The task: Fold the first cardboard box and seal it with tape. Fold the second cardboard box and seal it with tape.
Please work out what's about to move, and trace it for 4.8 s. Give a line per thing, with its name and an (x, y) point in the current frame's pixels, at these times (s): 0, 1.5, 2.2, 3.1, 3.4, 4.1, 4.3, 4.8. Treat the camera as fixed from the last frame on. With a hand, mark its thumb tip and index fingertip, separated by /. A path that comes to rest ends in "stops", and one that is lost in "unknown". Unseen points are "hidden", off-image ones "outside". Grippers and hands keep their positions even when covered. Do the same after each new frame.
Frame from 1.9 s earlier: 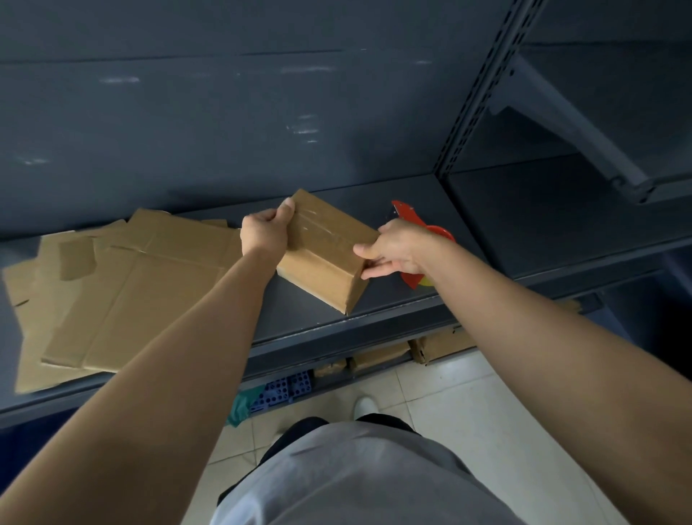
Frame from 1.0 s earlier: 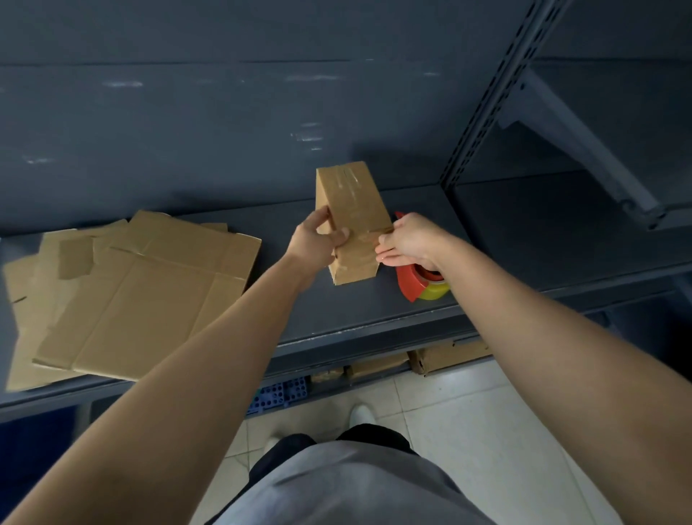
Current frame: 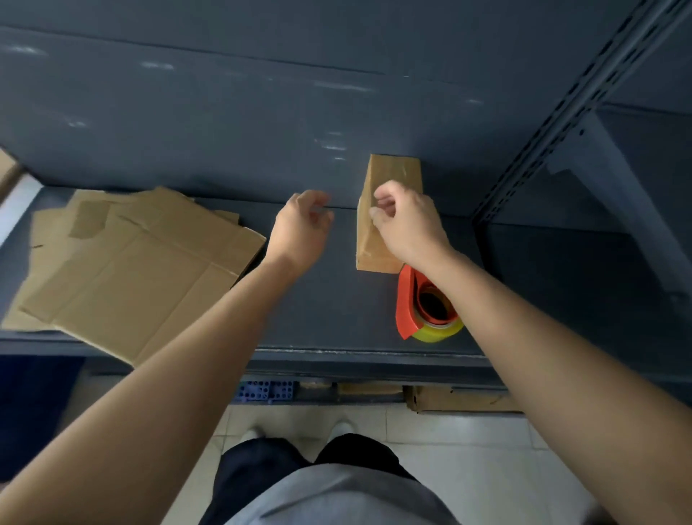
larger cardboard box: (151, 273) (202, 264) (287, 263) (283, 261) (281, 259) (291, 259) stops
left hand: (323, 211)/(326, 197) (136, 261)/(106, 245) (219, 188)/(198, 172) (215, 214)/(199, 180) (224, 202)/(201, 172) (233, 191)/(224, 168) (216, 190)/(227, 174) (231, 199)/(230, 174)
right hand: (374, 206)/(375, 194) (238, 235)/(274, 218) (264, 225)/(254, 212) (341, 215)/(355, 214) (321, 202)/(343, 208) (355, 210)/(360, 202) (343, 201)/(361, 210) (349, 221)/(341, 203)

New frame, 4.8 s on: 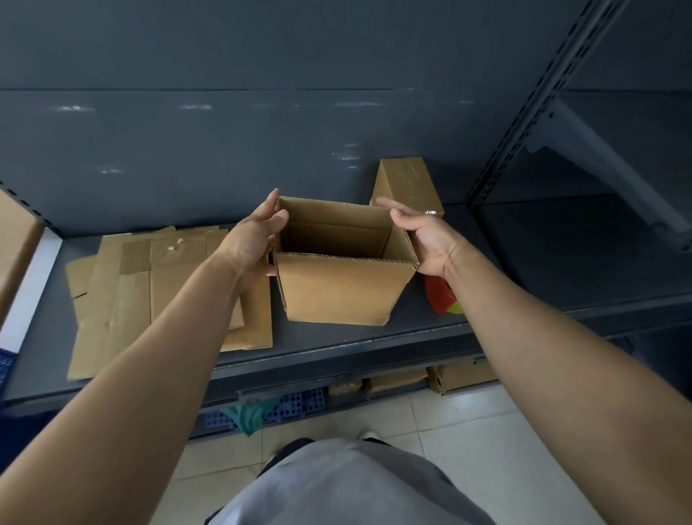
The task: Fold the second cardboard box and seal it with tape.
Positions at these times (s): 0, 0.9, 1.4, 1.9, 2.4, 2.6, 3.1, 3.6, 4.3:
larger cardboard box: (342, 262) (344, 271) (341, 268) (344, 270) (343, 270) (343, 277) (340, 281) stops
left hand: (286, 213)/(275, 193) (319, 241)/(295, 219) (324, 263)/(289, 213) (319, 252)/(294, 213) (317, 256)/(293, 208) (315, 253)/(280, 206) (330, 281)/(295, 211) (320, 259)/(315, 241) (311, 253)/(288, 222)
right hand: (390, 215)/(377, 202) (401, 235)/(383, 222) (382, 235)/(386, 224) (371, 244)/(382, 225) (380, 196)/(392, 225) (373, 210)/(372, 227) (375, 229)/(358, 223) (373, 257)/(353, 241) (359, 230)/(356, 242)

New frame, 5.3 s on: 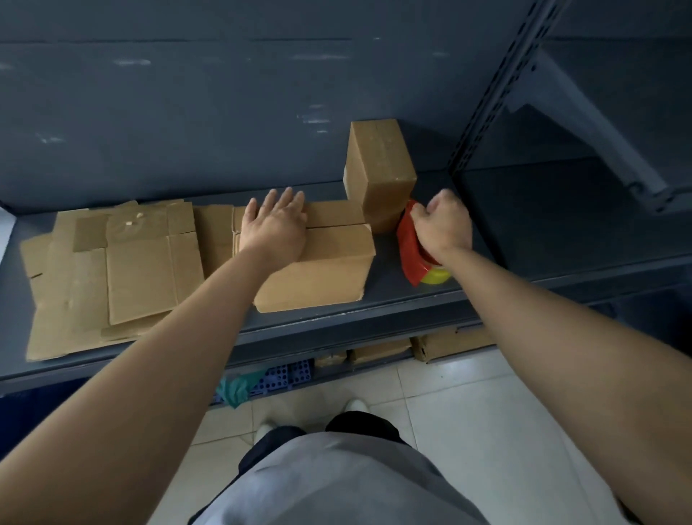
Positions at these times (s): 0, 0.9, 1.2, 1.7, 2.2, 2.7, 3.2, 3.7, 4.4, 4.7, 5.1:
larger cardboard box: (311, 255) (314, 254) (313, 253) (306, 255) (289, 260) stops
red tape dispenser: (422, 249) (468, 228) (472, 195) (329, 170) (301, 183) (306, 180) (301, 185) (329, 195) (301, 199) (319, 198) (288, 204)
left hand: (299, 211)/(296, 186) (319, 209)/(306, 184) (321, 207)/(308, 184) (291, 205)/(305, 180) (258, 166)/(288, 180) (273, 172)/(304, 173) (263, 179)/(274, 180) (262, 178)/(274, 189) (254, 208)/(248, 209) (244, 207)/(230, 209) (205, 225)/(186, 242)
right hand: (418, 200)/(431, 206) (445, 233)/(458, 231) (450, 206)/(447, 199) (365, 175)/(352, 185) (360, 191)/(339, 199) (357, 192)/(331, 198) (350, 190)/(330, 198) (364, 198)/(349, 209) (342, 205)/(339, 211) (364, 203)/(362, 211) (315, 206)/(330, 209)

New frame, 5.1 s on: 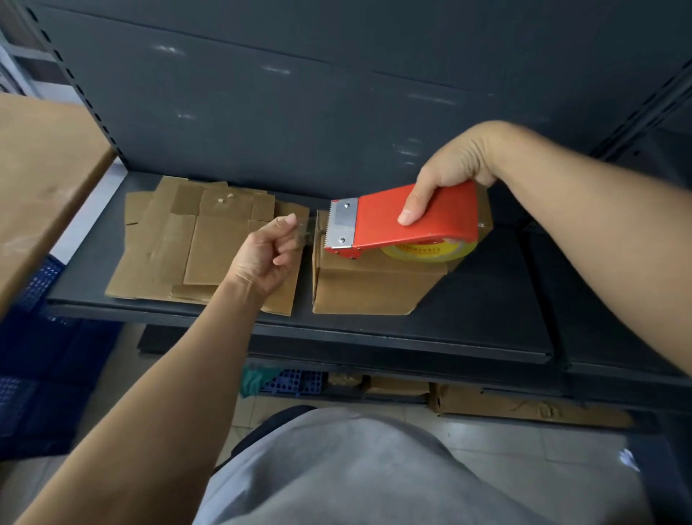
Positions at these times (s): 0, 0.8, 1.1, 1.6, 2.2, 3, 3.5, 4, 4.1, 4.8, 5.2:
larger cardboard box: (372, 271) (372, 271) (372, 271) (378, 269) (390, 266) (405, 257) (397, 251) (407, 250) stops
red tape dispenser: (405, 222) (383, 212) (389, 213) (404, 211) (448, 207) (523, 222) (529, 232) (592, 275) (567, 279) (559, 297) (563, 298)
left hand: (299, 220)/(279, 230) (312, 230)/(309, 242) (319, 253)/(304, 233) (358, 267)/(335, 197) (358, 267)/(353, 205) (389, 209)/(380, 179) (418, 216)/(413, 192) (437, 228)/(412, 200) (439, 231)/(406, 201) (454, 249)/(426, 217) (459, 248)/(428, 217)
right hand: (412, 229)/(414, 235) (384, 214)/(395, 221) (386, 215)/(398, 222) (388, 213)/(398, 219) (444, 221)/(449, 226) (500, 232)/(499, 239) (504, 245)/(495, 255) (568, 293)/(557, 298) (537, 294)/(536, 296) (528, 307)/(532, 313) (522, 303)/(532, 308)

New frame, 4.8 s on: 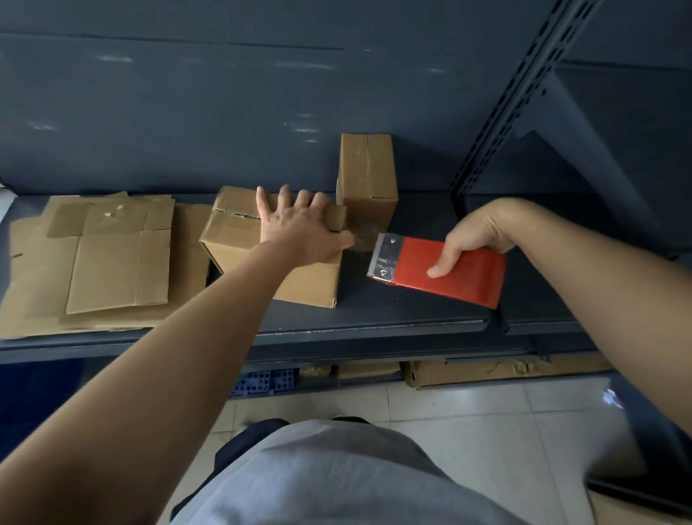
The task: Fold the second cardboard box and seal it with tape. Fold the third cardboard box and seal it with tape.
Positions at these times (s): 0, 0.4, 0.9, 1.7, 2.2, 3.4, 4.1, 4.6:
small taped cardboard box: (367, 184) (367, 184) (367, 184) (367, 184) (367, 184) (367, 184) (374, 178) (401, 181)
larger cardboard box: (279, 245) (278, 244) (275, 245) (277, 246) (279, 246) (279, 222) (318, 194) (351, 192)
red tape dispenser: (438, 270) (435, 269) (403, 282) (420, 283) (418, 273) stops
left hand: (352, 229)/(324, 198) (354, 228)/(328, 198) (337, 213)/(329, 199) (298, 208)/(321, 191) (254, 199)/(210, 193) (257, 208)/(227, 191) (307, 193)/(287, 186) (329, 186)/(317, 188)
right hand: (431, 281)/(441, 286) (424, 278)/(438, 281) (385, 283)/(401, 277) (373, 229)/(381, 250) (327, 216)/(328, 233) (318, 199)/(324, 209) (356, 193)/(401, 150) (394, 158)/(409, 133)

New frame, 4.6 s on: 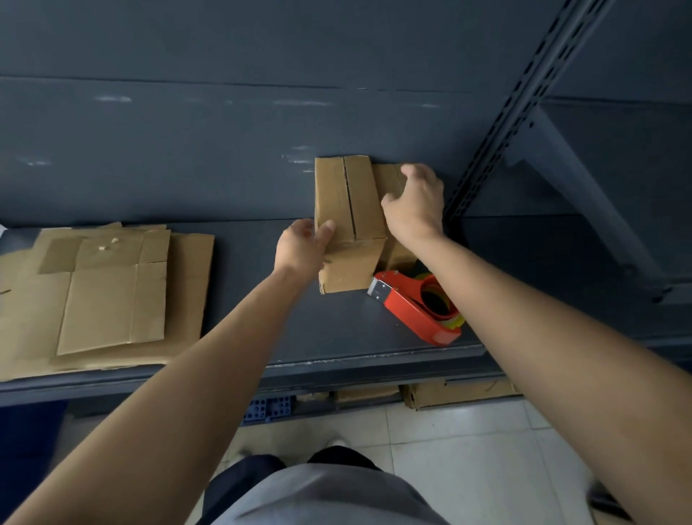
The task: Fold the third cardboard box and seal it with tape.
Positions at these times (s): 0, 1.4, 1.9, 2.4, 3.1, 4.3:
small cardboard box with torn spot: (103, 290) (97, 285) (167, 247) (248, 290) (257, 292) (264, 297)
left hand: (328, 219)/(315, 219) (58, 316)/(20, 295) (124, 295)/(91, 266) (208, 245)/(190, 231) (218, 257)/(179, 235) (211, 276)/(202, 235)
right hand: (391, 191)/(405, 165) (139, 301)/(173, 267) (211, 251)/(225, 229) (277, 272)/(267, 267) (292, 251)/(298, 260) (307, 249)/(320, 254)

